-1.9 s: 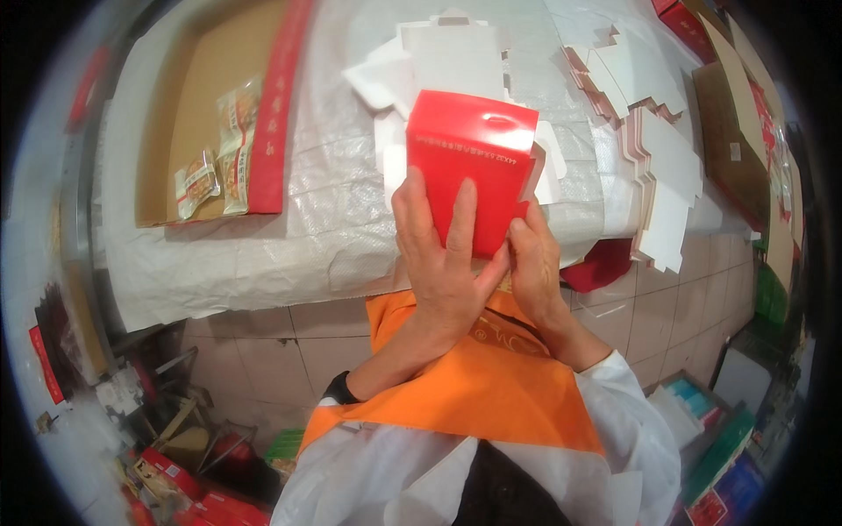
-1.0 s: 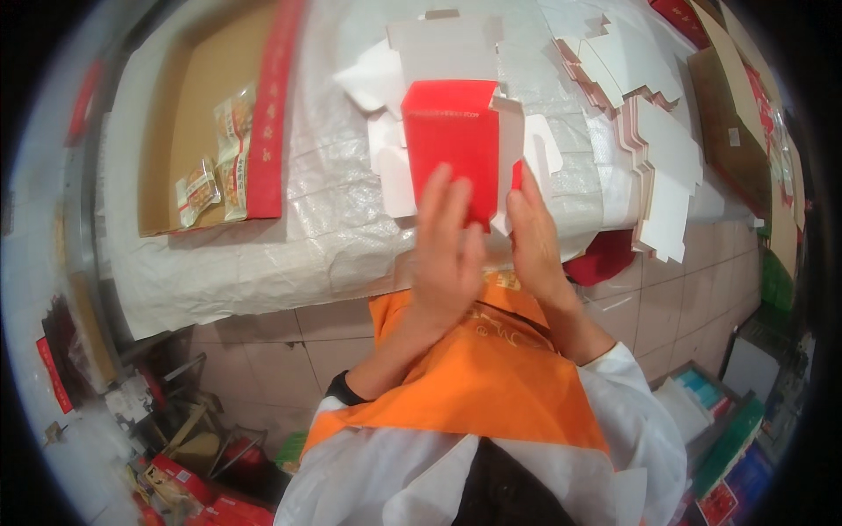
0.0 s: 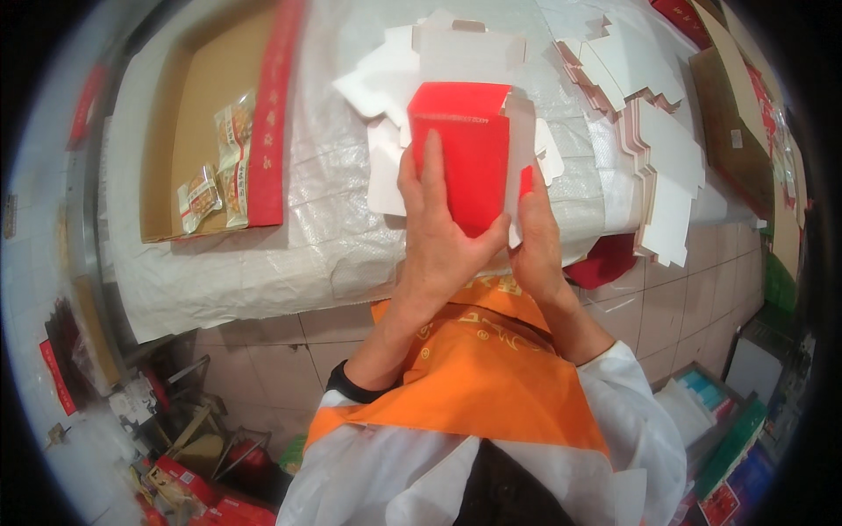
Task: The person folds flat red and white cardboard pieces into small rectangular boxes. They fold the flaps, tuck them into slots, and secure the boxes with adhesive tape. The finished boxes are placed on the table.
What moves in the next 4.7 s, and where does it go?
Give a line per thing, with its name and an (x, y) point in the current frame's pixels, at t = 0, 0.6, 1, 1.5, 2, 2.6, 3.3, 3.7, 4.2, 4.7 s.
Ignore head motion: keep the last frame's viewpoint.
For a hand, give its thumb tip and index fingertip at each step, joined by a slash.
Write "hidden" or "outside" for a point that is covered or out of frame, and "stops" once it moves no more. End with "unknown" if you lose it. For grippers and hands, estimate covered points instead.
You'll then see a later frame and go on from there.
small red printed box: (467, 158) (474, 158) (477, 158) (476, 157) (483, 162) (485, 183) (471, 178) (480, 176) (470, 176) (473, 185)
left hand: (500, 216)/(429, 132) (510, 220)/(450, 143) (511, 221)/(463, 150) (513, 224)/(462, 152) (489, 232)/(447, 146) (435, 199)/(427, 166) (476, 212)/(416, 156) (460, 198)/(426, 159) (437, 192)/(394, 144) (460, 255)/(446, 172)
right hand: (528, 182)/(511, 139) (531, 183)/(517, 143) (527, 188)/(512, 157) (508, 192)/(507, 147) (511, 199)/(513, 130) (499, 208)/(526, 141) (523, 174)/(517, 127) (507, 187)/(524, 132) (511, 170)/(520, 113) (524, 155)/(490, 132)

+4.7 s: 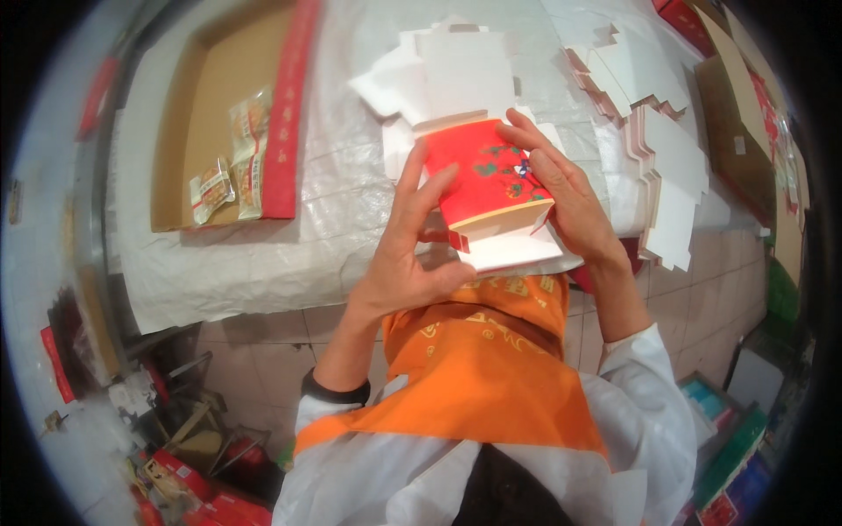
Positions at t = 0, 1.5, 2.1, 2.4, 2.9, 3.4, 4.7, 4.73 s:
small red printed box: (484, 181) (485, 293) (486, 326) (486, 335) (484, 343) (485, 347) (454, 302) (444, 284)
left hand: (471, 247)/(459, 168) (474, 283)/(448, 235) (455, 274)/(466, 263) (457, 289)/(469, 279) (454, 304)/(465, 294) (462, 314)/(461, 308) (424, 295)/(402, 254) (405, 282)/(381, 244)
right hand: (533, 155)/(501, 133) (513, 232)/(491, 209) (508, 273)/(488, 264) (512, 286)/(490, 280) (509, 296)/(490, 287) (518, 310)/(498, 292) (524, 327)/(516, 254) (523, 324)/(514, 251)

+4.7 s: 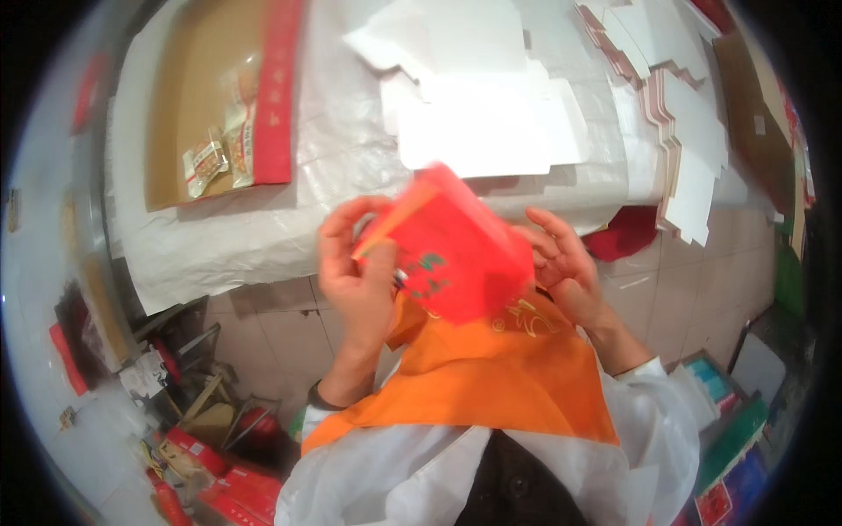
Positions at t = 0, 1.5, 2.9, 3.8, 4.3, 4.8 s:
small red printed box: (450, 247) (507, 251) (295, 153) (337, 175) (294, 167) (340, 139)
wrapped mooncake packet: (242, 84) (242, 84) (242, 84) (254, 97) outside (388, 68)
left hand: (407, 245)/(380, 204) (489, 257)/(454, 184) (316, 158)/(250, 125) (361, 191)/(317, 150) (320, 188)/(253, 146) (364, 165)/(290, 108)
right hand: (537, 292)/(526, 211) (545, 219)/(528, 201) (674, 378)/(654, 400) (270, 118)/(242, 101) outside (387, 65)/(380, 43)

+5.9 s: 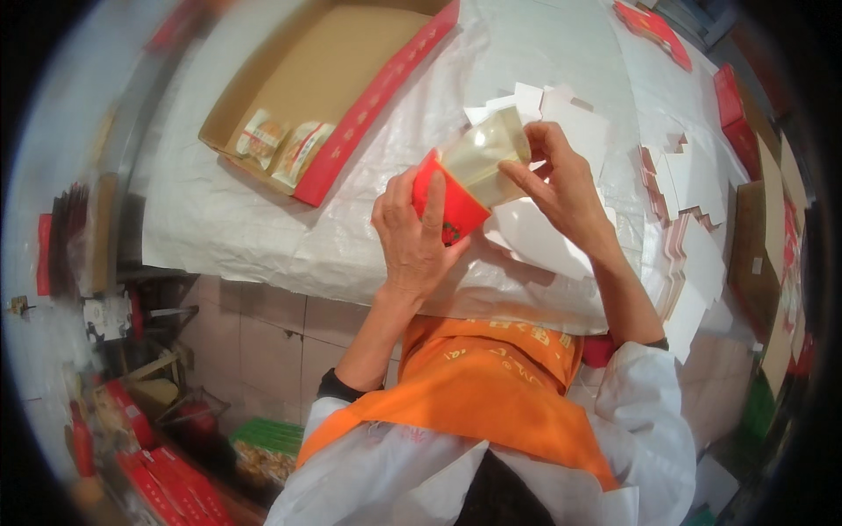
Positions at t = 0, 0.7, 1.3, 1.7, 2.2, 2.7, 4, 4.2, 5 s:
small red printed box: (447, 203) (441, 208) (420, 205) (407, 210) (478, 286) (485, 360) (492, 347) stops
wrapped mooncake packet: (484, 160) (467, 169) (443, 173) (423, 178) hidden hidden hidden hidden hidden
left hand: (464, 233)/(441, 172) (456, 235)/(430, 171) (443, 241)/(396, 180) (440, 238)/(379, 191) (460, 296)/(423, 234) (461, 341)/(458, 335) (472, 331)/(475, 319) (471, 336)/(474, 321) (465, 336)/(470, 319)
right hand: (507, 163)/(518, 139) (483, 186)/(494, 152) (453, 184)/(445, 175) (449, 226)/(442, 188) (492, 262)/(491, 256) (505, 347)/(506, 331) (513, 327)/(508, 320) (517, 328)/(509, 322) (509, 337)/(501, 318)

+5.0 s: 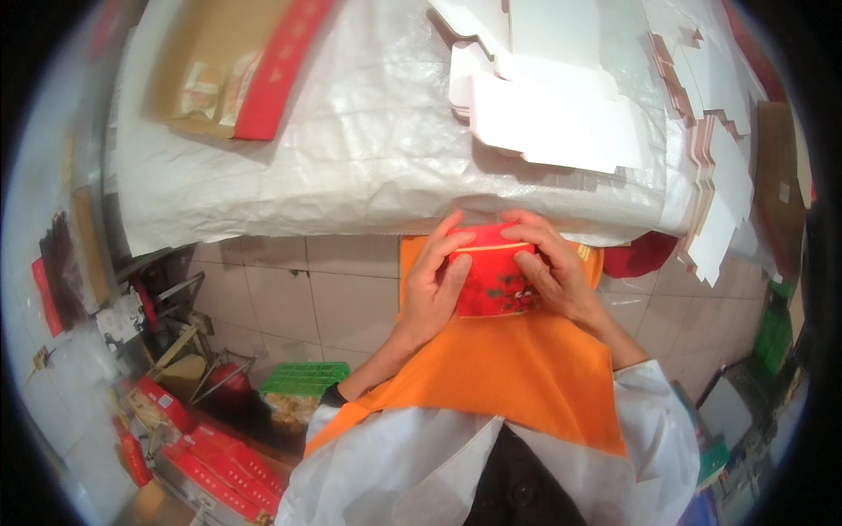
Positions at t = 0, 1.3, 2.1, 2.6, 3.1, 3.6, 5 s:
small red printed box: (493, 272) (479, 62) (380, 38) (293, 72) (253, 111) stops
red and white flat box blank: (553, 76) (553, 76) (553, 76) (553, 76) (553, 76) (552, 71) (586, 60)
left hand: (467, 257)/(470, 235) (364, 89)/(308, 54) (317, 77)/(301, 60) (251, 95)/(262, 81) (244, 120)/(214, 109) (489, 141)/(466, 81) (481, 93)/(469, 68)
right hand: (520, 254)/(508, 232) (552, 70)/(557, 70) (457, 30)/(456, 36) (559, 58)/(536, 46) (653, 109)/(644, 86) (602, 174)/(605, 127) (637, 143)/(654, 92)

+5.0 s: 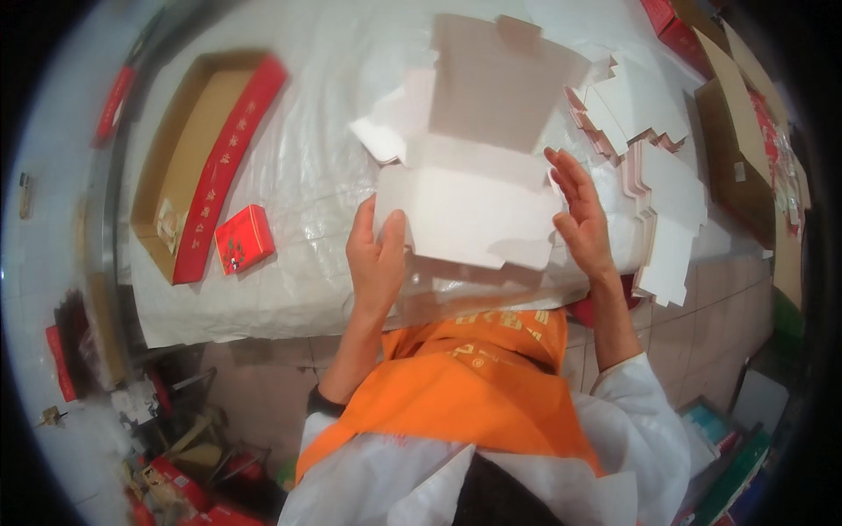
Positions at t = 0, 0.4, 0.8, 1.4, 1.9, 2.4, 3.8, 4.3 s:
red and white flat box blank: (482, 158) (501, 186) (430, 237) (431, 229) (414, 236) (405, 218) (434, 143) (446, 165)
left hand: (401, 216)/(393, 194) (379, 239)/(390, 192) (452, 238)/(386, 194) (445, 236)/(378, 184) (470, 261)/(370, 203) (462, 252)/(382, 186) (419, 234)/(416, 207) (438, 259)/(441, 247)
right hand: (548, 212)/(558, 156) (547, 172)/(537, 156) (463, 259)/(445, 216) (514, 193)/(481, 171) (476, 208)/(457, 170) (459, 232)/(457, 172) (489, 195)/(471, 183) (515, 229)/(507, 220)

